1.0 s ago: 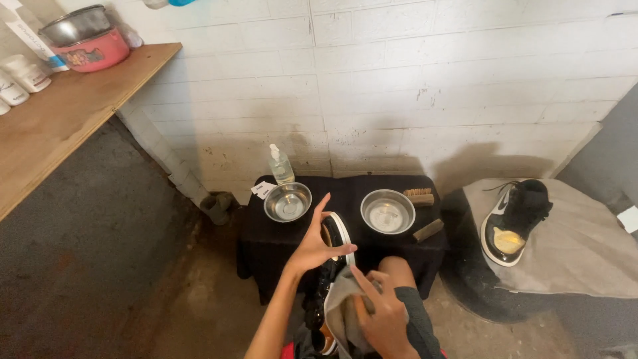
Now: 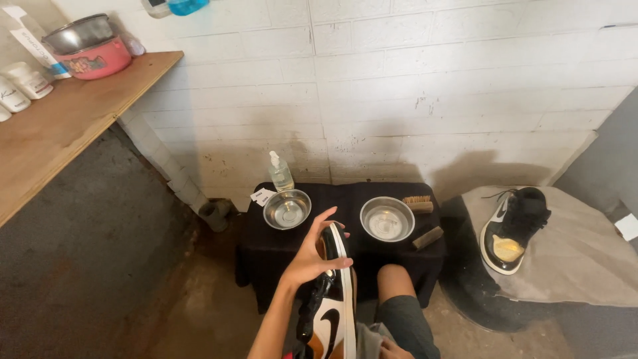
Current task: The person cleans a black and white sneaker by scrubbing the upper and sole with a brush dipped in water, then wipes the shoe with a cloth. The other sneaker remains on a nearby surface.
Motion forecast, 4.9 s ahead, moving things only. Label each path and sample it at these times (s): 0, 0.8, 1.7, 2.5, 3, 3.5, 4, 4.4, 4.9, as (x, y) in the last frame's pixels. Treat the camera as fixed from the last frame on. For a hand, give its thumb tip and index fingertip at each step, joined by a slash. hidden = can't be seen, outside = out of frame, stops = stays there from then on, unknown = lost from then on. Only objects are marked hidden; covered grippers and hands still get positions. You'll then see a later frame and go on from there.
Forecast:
black and white sneaker: (332, 297) (339, 300) (325, 290) (336, 267) (331, 273) (336, 256) (339, 248) stops
grey cloth: (371, 341) (385, 277) hidden hidden hidden hidden hidden hidden hidden
dark wooden scrub brush: (428, 238) (428, 238) (428, 238) (428, 238) (428, 238) (425, 230) (387, 208) (387, 200) (394, 199)
left hand: (350, 262)/(337, 209) (365, 290)/(352, 212) (307, 261)/(311, 196) (333, 226)/(324, 196) (329, 245)/(319, 208) (333, 230)/(325, 197) (345, 227)/(336, 194) (337, 226)/(329, 198) (329, 214)/(331, 196)
right hand: (370, 351)/(364, 333) (378, 259)/(380, 237) (382, 317)/(374, 308) (345, 300)/(356, 271) (402, 251)/(417, 238) (412, 238)/(439, 219) (378, 220)/(395, 196) (376, 211)/(396, 191) (382, 208)/(399, 193)

